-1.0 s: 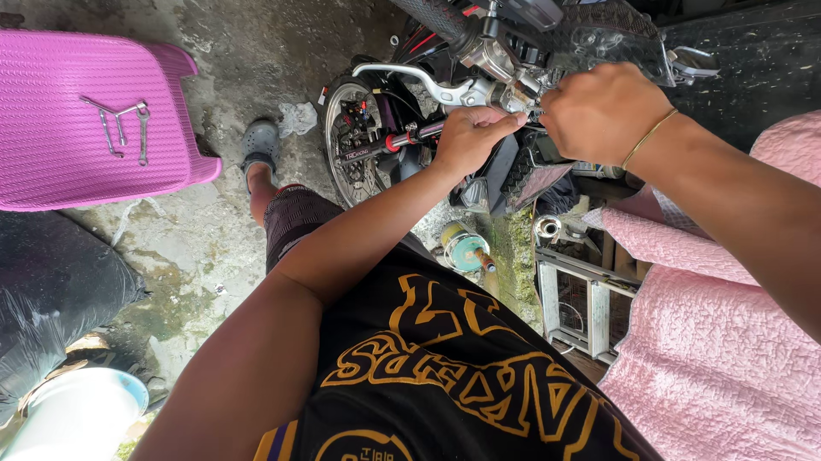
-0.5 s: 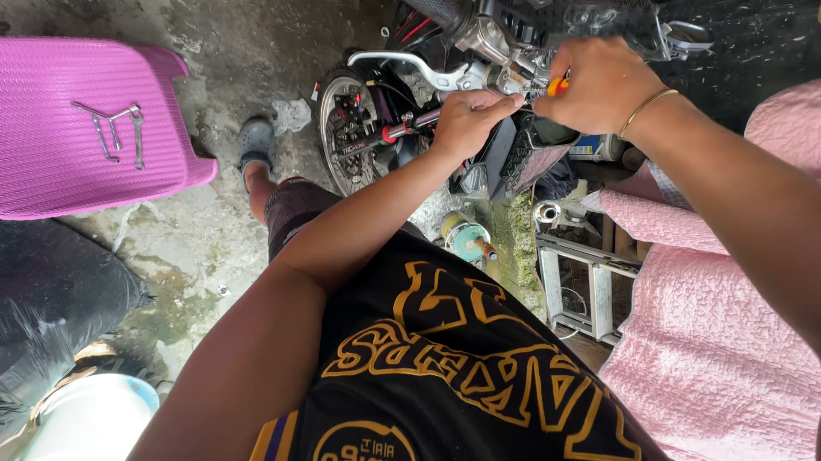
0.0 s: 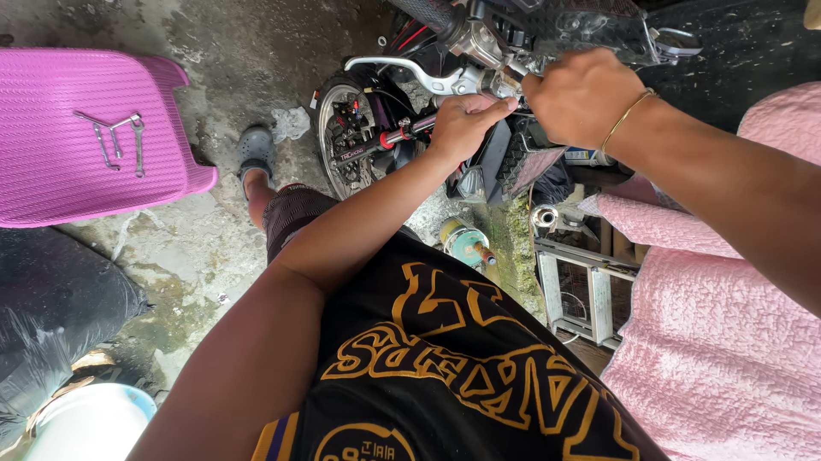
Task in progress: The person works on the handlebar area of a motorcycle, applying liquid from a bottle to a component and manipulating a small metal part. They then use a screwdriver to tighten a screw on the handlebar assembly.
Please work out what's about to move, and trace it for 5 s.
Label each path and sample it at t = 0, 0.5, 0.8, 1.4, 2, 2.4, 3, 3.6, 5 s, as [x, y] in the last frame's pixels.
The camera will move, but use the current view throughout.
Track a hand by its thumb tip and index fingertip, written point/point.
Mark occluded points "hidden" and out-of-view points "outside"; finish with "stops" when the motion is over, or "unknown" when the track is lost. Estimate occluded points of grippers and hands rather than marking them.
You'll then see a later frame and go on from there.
stubby orange and red screwdriver: [542, 86] [530, 88] hidden hidden hidden hidden [577, 75] [614, 265] [290, 269]
left hand: [514, 101]/[507, 110] [511, 104]/[504, 114] [512, 106]/[505, 117] [514, 106]/[505, 118] [515, 104]/[504, 115] [507, 109]/[498, 115] [484, 152]/[482, 129] [618, 243]/[637, 231] [184, 241]/[175, 209]
right hand: [547, 102]/[551, 88] [538, 99]/[551, 86] [540, 102]/[553, 95] [545, 94]/[551, 95] [544, 90]/[549, 90] [542, 84]/[549, 84] [583, 94]/[577, 93] [613, 267]/[596, 245] [270, 287]/[261, 271]

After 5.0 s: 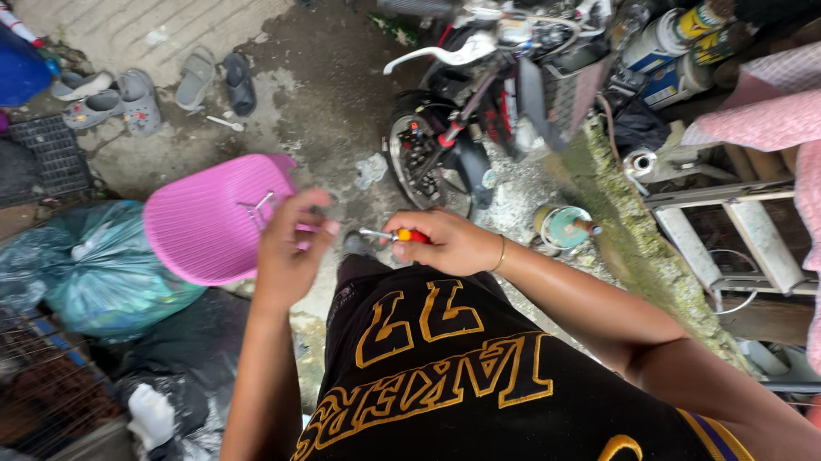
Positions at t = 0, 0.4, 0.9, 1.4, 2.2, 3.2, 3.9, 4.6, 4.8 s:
stubby orange and red screwdriver: [407, 236] [402, 229] [404, 212] [520, 59] outside [645, 21] [652, 86] [634, 99] [632, 105]
small silver screw: hidden hidden hidden hidden hidden [645, 69] [648, 117] [625, 128] [621, 134]
black plastic motorcycle cover: hidden hidden hidden outside outside [665, 110] [672, 113] [655, 115] [648, 117]
left hand: [330, 224]/[322, 200] [300, 210]/[289, 179] [332, 200]/[332, 178] [303, 22]/[308, 7] outside [650, 29]/[633, 38] [659, 88]/[643, 89] [643, 102]/[627, 95] [638, 108]/[624, 99]
right hand: [394, 249]/[385, 243] [393, 244]/[377, 216] [406, 236]/[387, 196] [513, 91]/[506, 40] outside [630, 147]/[640, 173] [633, 134]/[649, 159] [620, 127]/[630, 147] [612, 131]/[620, 146]

